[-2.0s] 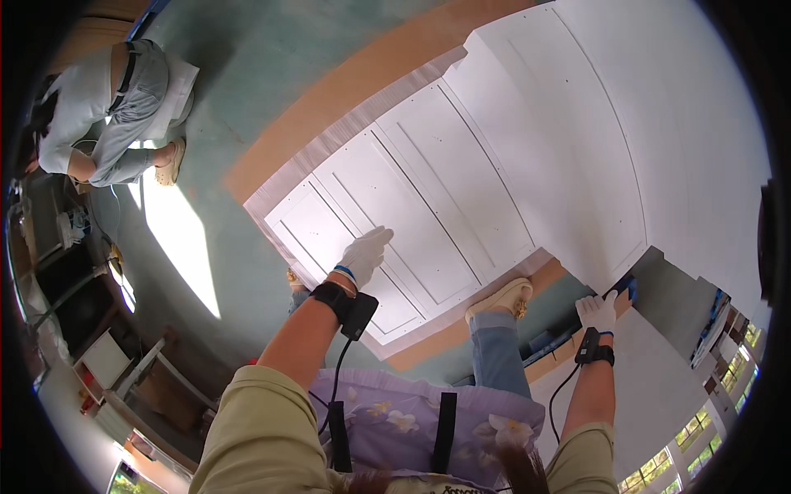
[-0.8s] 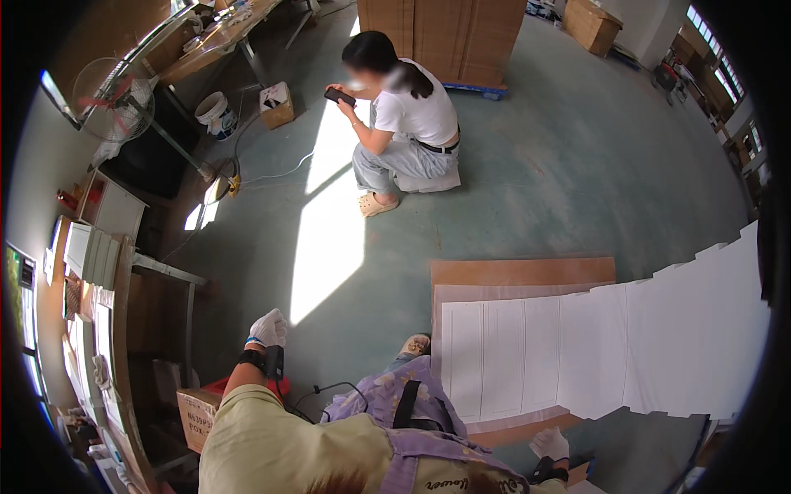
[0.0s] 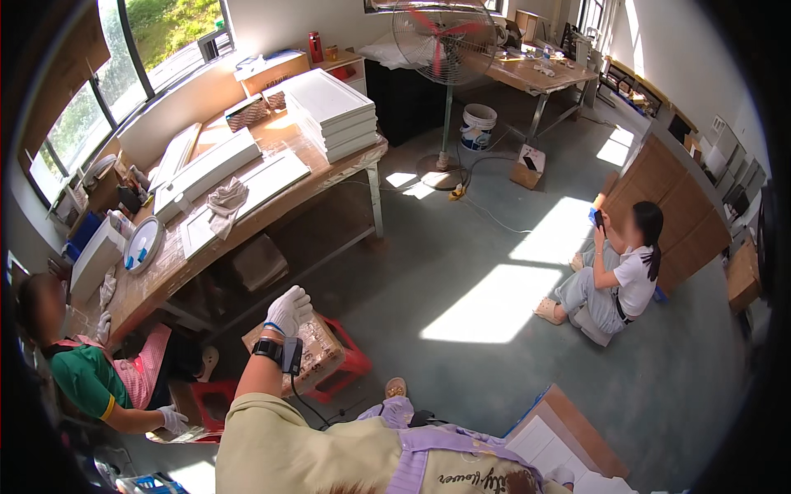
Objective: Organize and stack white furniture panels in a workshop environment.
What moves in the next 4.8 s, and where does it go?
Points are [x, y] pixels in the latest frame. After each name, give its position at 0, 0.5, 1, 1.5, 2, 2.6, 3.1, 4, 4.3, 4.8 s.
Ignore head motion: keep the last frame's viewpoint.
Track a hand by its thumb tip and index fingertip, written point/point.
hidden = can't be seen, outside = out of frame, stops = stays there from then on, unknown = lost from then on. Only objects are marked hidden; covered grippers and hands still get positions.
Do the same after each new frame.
bundle of white panels: [326, 100] [326, 100] [326, 100] [322, 103] [316, 112] [358, 128] [362, 143] [342, 110] [349, 103] [350, 107]
left hand: [296, 286]/[305, 292] [252, 258]/[265, 263] [273, 174]/[283, 181] [306, 126]/[310, 137] [298, 142]/[299, 150] [374, 145]/[378, 166] [294, 125]/[289, 133] [241, 128]/[240, 130] [231, 120]/[236, 122] [240, 126]/[232, 120]
right hand: [559, 461]/[555, 469] [493, 280]/[493, 285] [392, 118]/[389, 126] [362, 114]/[370, 124] [358, 139]/[359, 159] [436, 151]/[436, 154] [461, 152]/[461, 165] [436, 105]/[442, 114] [436, 104]/[441, 112] [434, 110]/[436, 110]

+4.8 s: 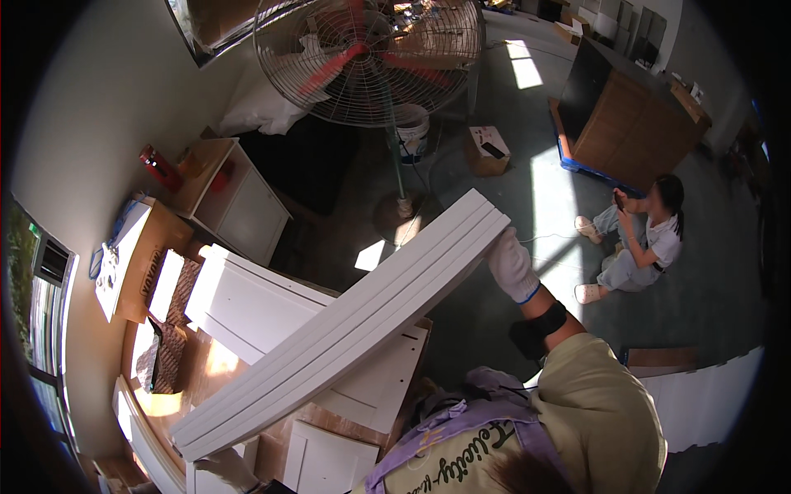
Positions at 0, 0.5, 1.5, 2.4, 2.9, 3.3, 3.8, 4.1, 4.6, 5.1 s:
bundle of white panels: [352, 324] [357, 332] [587, 343] [672, 417] [681, 437] [686, 437] [699, 421] [707, 419] [704, 417] [701, 413]
left hand: [206, 441]/[187, 438] [239, 416]/[218, 421] [453, 291]/[431, 276] [665, 301]/[654, 294] [696, 337]/[679, 339] [697, 351]/[683, 353] [707, 340]/[694, 343] [713, 341]/[703, 344] [705, 350]/[695, 352] [703, 352]/[696, 355]
right hand: [492, 239]/[493, 236] [466, 256]/[463, 245] [628, 345]/[626, 333] outside outside outside outside outside/[653, 493] [671, 478]/[665, 476] [673, 463]/[668, 465]

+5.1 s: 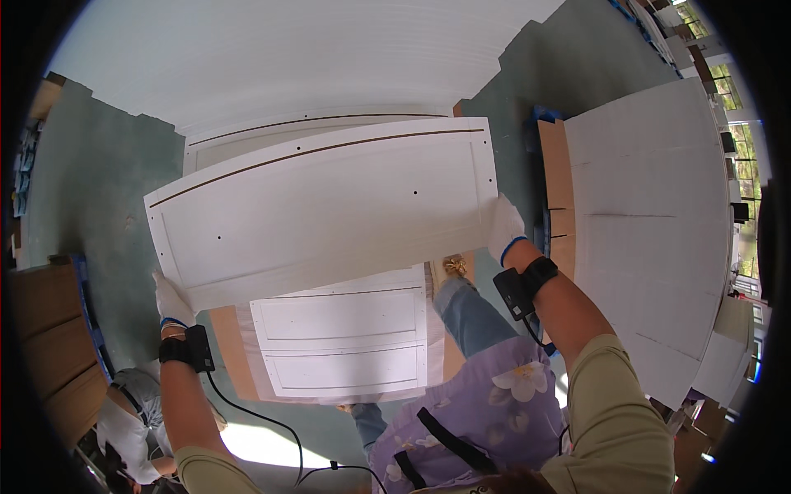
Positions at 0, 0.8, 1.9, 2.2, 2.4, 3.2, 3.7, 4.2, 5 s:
bundle of white panels: [315, 207] [305, 184] [306, 169] [305, 168] [308, 167] [302, 164] [303, 169] [304, 169] [314, 168]
left hand: [156, 269]/[174, 264] [182, 252]/[203, 246] [193, 227]/[212, 238] [193, 224]/[213, 222] [194, 215]/[214, 214] [179, 219]/[158, 232] [156, 218]/[162, 230] [158, 216]/[154, 217] [163, 219]/[158, 213]
right hand: [490, 202]/[487, 210] [490, 185]/[474, 192] [472, 207]/[454, 213] [467, 209]/[448, 211] [465, 207]/[444, 210] [467, 204]/[466, 211] [465, 201]/[462, 206] [467, 201]/[467, 202] [472, 203]/[468, 202]

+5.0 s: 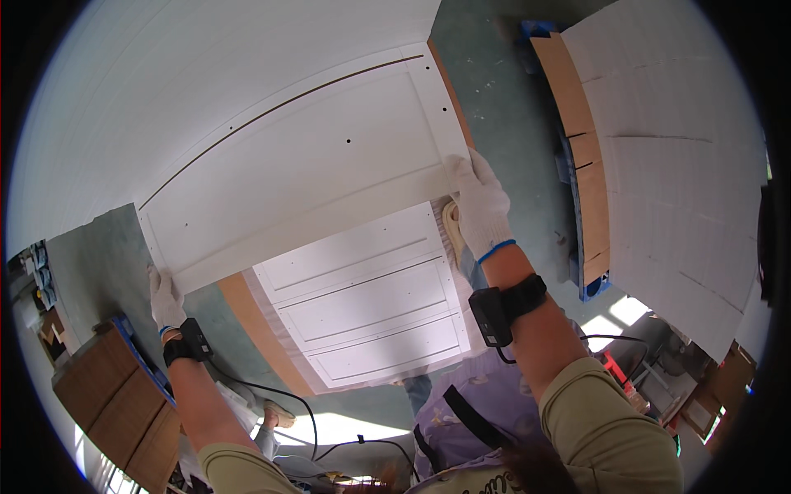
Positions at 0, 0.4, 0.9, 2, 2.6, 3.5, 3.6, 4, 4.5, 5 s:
bundle of white panels: [268, 177] [269, 175] [267, 178] [310, 132] [233, 190] [234, 178] stops
left hand: [162, 271]/[159, 265] [162, 270]/[159, 263] [165, 266]/[160, 265] [252, 302]/[267, 293] [325, 348]/[337, 333] [221, 251]/[211, 245] [228, 241]/[214, 238] [215, 260]/[205, 257] [211, 272]/[192, 273] [207, 277]/[186, 279]
right hand: [459, 160]/[458, 156] [463, 155]/[457, 150] [472, 150]/[467, 146] [460, 149]/[439, 166] [247, 233]/[207, 215] [245, 232]/[199, 212] [246, 234]/[199, 216] [247, 233]/[200, 212] [249, 236]/[202, 217] [247, 239]/[202, 222]

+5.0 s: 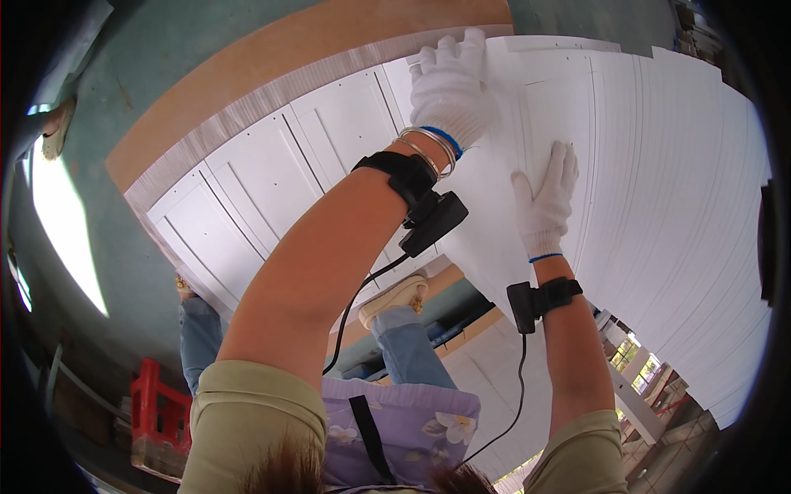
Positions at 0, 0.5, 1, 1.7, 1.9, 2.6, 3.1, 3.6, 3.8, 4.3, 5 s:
left hand: [474, 83]/[469, 35] [448, 118]/[441, 68] [280, 271]/[261, 229] [62, 324]/[73, 305] unknown
right hand: [516, 176]/[558, 144] [516, 173]/[554, 145] [515, 165]/[550, 139] [508, 437]/[506, 432] [441, 471]/[437, 471] [398, 473]/[395, 467] [381, 443]/[385, 441] [126, 447]/[138, 452] unknown

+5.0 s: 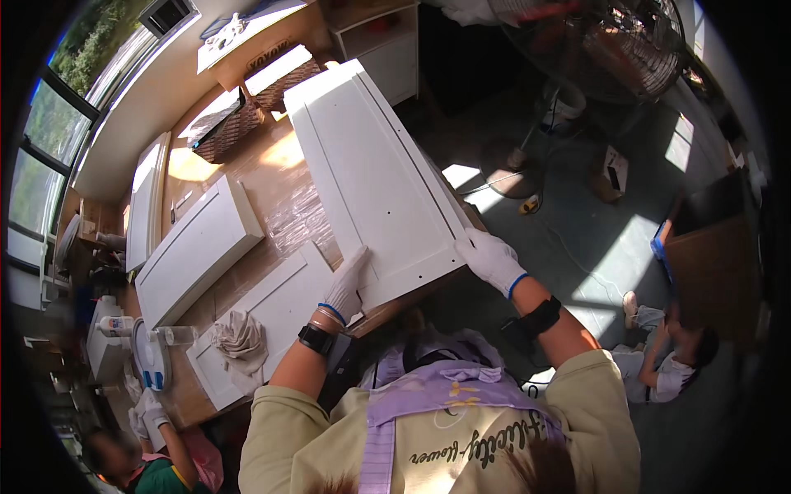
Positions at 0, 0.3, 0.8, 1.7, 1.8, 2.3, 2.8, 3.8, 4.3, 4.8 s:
bundle of white panels: [368, 179] [360, 190] [420, 263] [446, 256] [438, 231] [434, 195] [438, 204] [467, 227] [577, 371] [581, 460]
left hand: [366, 269]/[367, 251] [341, 266]/[351, 270] [438, 345]/[441, 354] [330, 181]/[321, 189] [310, 172]/[310, 181] [227, 194]/[238, 177] [216, 202]/[227, 180] [283, 152]/[283, 142] [567, 232]/[552, 210] [644, 341]/[631, 333]
right hand: [458, 241]/[465, 240] [452, 276]/[443, 283] [516, 305]/[491, 300] [594, 285]/[571, 294] [607, 268]/[581, 264] [600, 222]/[588, 207] [593, 230]/[580, 213] [578, 282]/[579, 271] [572, 431]/[577, 420] outside

